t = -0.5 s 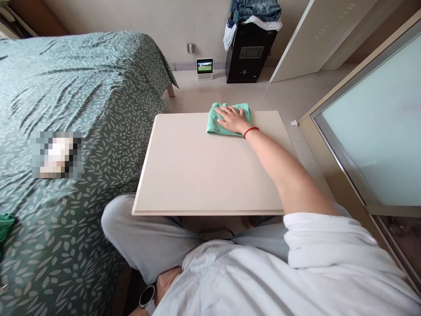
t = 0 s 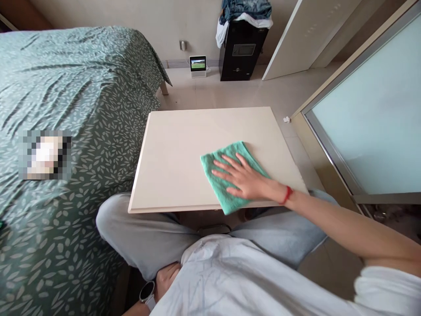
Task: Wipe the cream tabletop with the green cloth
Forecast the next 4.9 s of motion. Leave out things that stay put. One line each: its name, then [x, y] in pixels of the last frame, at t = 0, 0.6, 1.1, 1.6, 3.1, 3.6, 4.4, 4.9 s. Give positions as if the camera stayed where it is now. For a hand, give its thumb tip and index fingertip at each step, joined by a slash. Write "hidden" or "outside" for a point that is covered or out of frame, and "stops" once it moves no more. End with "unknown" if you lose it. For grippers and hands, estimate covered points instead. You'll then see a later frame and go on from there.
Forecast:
green cloth: [234, 176] [233, 118] [252, 169] [251, 134] [262, 118] [271, 187] [243, 130] [243, 175]
right hand: [224, 187]/[208, 171] [220, 122]/[218, 111] [238, 174]/[228, 158] [236, 138]/[231, 126] [257, 114]/[259, 106] [255, 191]/[242, 171] [226, 134]/[226, 120] [225, 182]/[218, 162]

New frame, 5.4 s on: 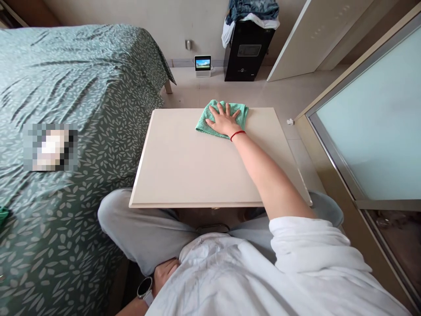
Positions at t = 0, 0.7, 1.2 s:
green cloth: [222, 118] [219, 162] [203, 123]
right hand: [205, 120]/[208, 108] [201, 169]/[196, 151] [187, 127]/[189, 113]

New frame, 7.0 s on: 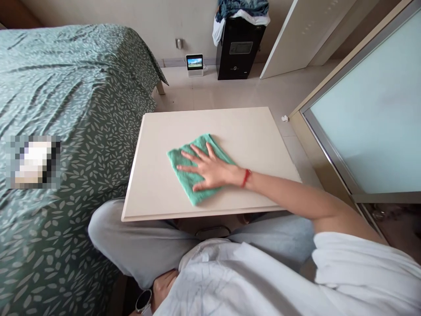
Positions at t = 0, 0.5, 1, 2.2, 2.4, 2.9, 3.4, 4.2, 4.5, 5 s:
green cloth: [201, 168] [209, 134] [215, 149] [237, 177] [245, 199] [236, 121] [254, 192] [242, 125] [259, 172] [256, 150]
right hand: [190, 188]/[175, 167] [197, 142]/[187, 130] [201, 159]/[193, 142] [221, 184]/[212, 165] [229, 210]/[218, 189] [217, 123]/[221, 110] [234, 198]/[227, 176] [226, 124]/[227, 113] [242, 174]/[235, 158] [240, 150]/[235, 137]

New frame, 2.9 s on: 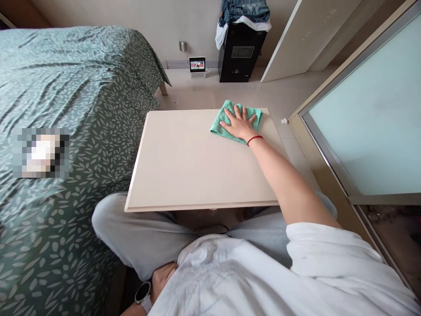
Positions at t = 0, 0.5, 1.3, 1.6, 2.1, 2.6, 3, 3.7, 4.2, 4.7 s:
green cloth: [236, 121] [252, 188] [242, 125] [257, 170] [255, 148] [248, 128] [273, 190] [253, 119] [270, 152] [280, 188]
right hand: [218, 122]/[222, 110] [232, 194]/[227, 172] [227, 123]/[228, 113] [240, 171]/[235, 156] [239, 149]/[235, 136] [231, 129]/[234, 115] [255, 194]/[248, 171] [243, 112]/[248, 106] [258, 151]/[258, 135] [260, 191]/[258, 167]

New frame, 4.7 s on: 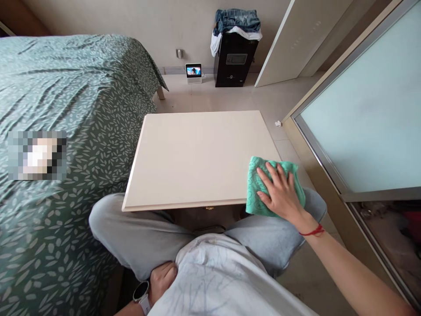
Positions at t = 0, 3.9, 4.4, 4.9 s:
green cloth: [274, 186] [192, 127] [200, 164] [203, 158]
right hand: [255, 189]/[252, 166] [178, 132]/[176, 120] [189, 180]/[179, 158] [198, 163]/[184, 152]

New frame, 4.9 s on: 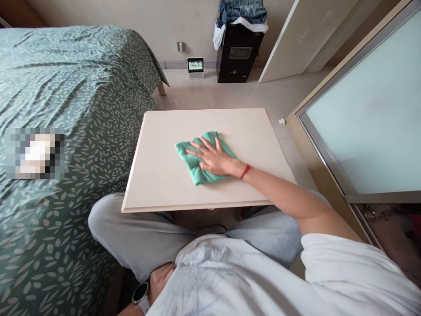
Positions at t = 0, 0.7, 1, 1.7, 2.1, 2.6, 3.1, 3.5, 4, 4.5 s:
green cloth: [205, 158] [213, 149] [228, 190] [222, 121] [236, 172] [238, 153] [231, 120] [245, 182] [248, 142] [245, 123]
right hand: [199, 163]/[185, 151] [204, 154]/[195, 139] [222, 202]/[204, 186] [213, 122]/[210, 111] [226, 174]/[216, 158] [228, 155]/[219, 141] [221, 120]/[219, 109] [235, 185]/[223, 167] [239, 141]/[230, 130] [234, 123]/[232, 113]

